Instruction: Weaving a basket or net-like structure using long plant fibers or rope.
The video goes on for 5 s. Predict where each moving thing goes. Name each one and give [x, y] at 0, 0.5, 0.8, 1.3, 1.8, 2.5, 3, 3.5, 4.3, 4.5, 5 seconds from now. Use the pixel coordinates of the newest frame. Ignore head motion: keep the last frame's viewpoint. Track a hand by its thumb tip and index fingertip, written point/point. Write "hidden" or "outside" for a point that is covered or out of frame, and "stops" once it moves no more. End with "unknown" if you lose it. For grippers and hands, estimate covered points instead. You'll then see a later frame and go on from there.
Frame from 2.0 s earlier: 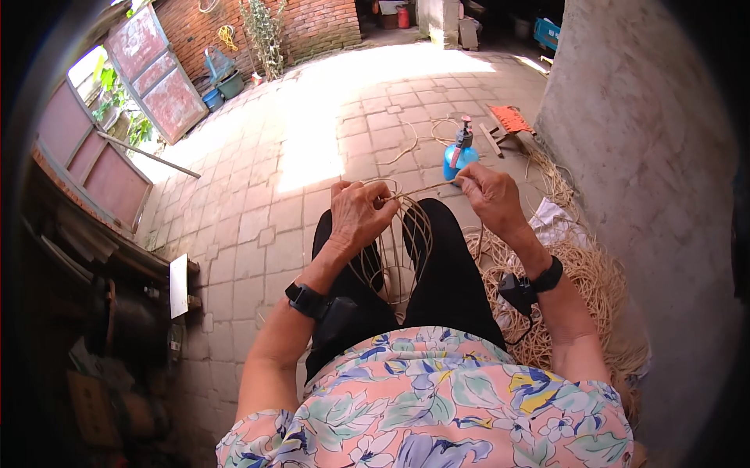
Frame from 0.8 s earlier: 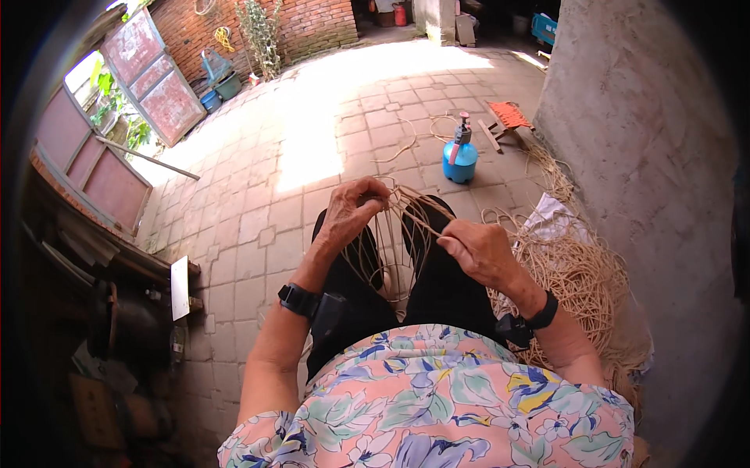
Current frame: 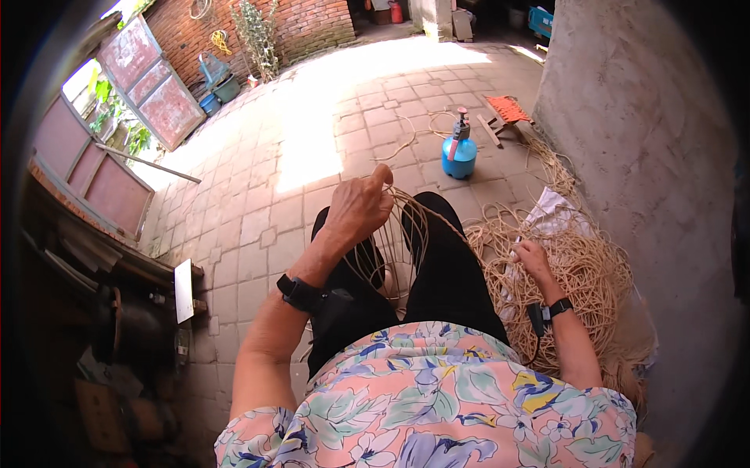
wire basket frame: [387, 238] [387, 238] [384, 241] [386, 239] [381, 244] [390, 245] [383, 253] [380, 253] [388, 248] stops
tan twisted rope strand: [451, 227] [412, 198] [387, 199] [466, 240] [456, 245] [407, 200] [426, 196] [429, 199] [406, 214] [403, 211] [446, 223]
left hand: [381, 194]/[383, 183] [367, 203]/[371, 172] [368, 201]/[373, 178] [384, 193]/[380, 196] [376, 199]/[374, 205] [387, 208]/[382, 202] [404, 211]/[410, 208] [392, 205]/[398, 197] [389, 206]/[394, 183] [385, 198]/[391, 178] [387, 193]/[387, 170]
right hand: [516, 248]/[515, 253] [418, 182]/[407, 168] [394, 210]/[397, 201] [541, 278]/[539, 285] [564, 290]/[561, 299] [421, 200]/[426, 198] [397, 249]/[394, 235] [395, 231]/[394, 227] [405, 193]/[411, 199] [404, 197]/[408, 204] [499, 234]/[499, 223]

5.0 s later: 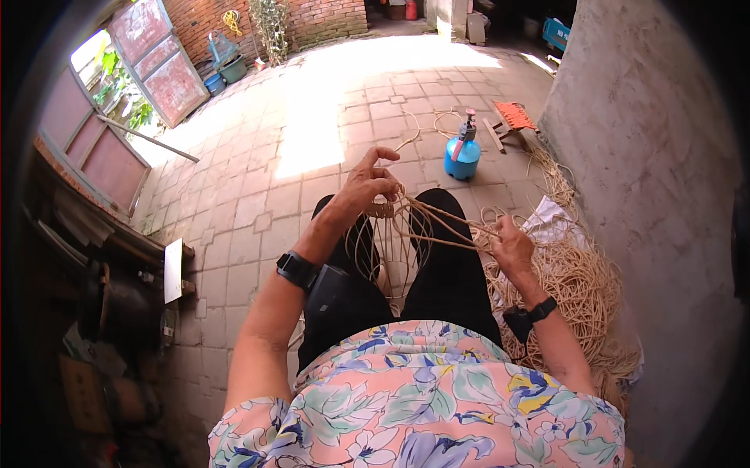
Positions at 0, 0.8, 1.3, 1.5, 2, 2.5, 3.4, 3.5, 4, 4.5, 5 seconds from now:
tan twisted rope strand: [450, 222] [431, 217] [436, 214] [457, 224] [448, 247] [432, 229] [445, 194] [446, 195] [453, 204] [526, 206] [457, 257]
left hand: [397, 185]/[399, 162] [447, 204]/[453, 198] [401, 204]/[394, 205] [399, 202]/[392, 205] [400, 203]/[391, 206] [396, 206]/[389, 203] [409, 205]/[414, 193] [413, 202]/[419, 195] [399, 218]/[410, 201] [399, 208]/[408, 188] [397, 200]/[405, 173]
right hand: [501, 240]/[503, 229] [437, 240]/[430, 232] [431, 237]/[425, 253] [529, 260]/[520, 258] [584, 312]/[580, 318] [446, 241]/[450, 234] [412, 237]/[412, 225] [407, 233]/[409, 227] [407, 225]/[413, 221] [658, 213]/[645, 192] [560, 236]/[559, 233]

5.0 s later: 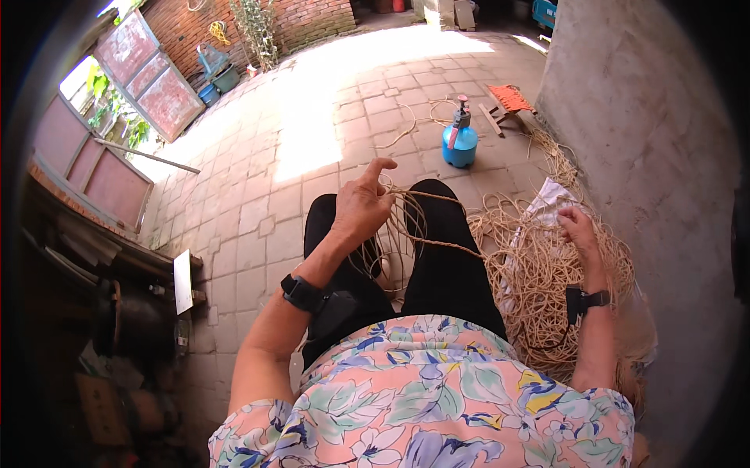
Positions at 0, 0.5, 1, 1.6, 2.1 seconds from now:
tan twisted rope strand: [457, 247] [440, 246] [479, 191] [455, 212] [412, 204]
left hand: [386, 195]/[391, 167] [384, 192]/[382, 164] [383, 204]/[384, 200] stops
right hand: [560, 217]/[560, 214] [402, 184]/[395, 172] [561, 178]/[564, 181] [577, 255]/[576, 263] [430, 200]/[424, 212]

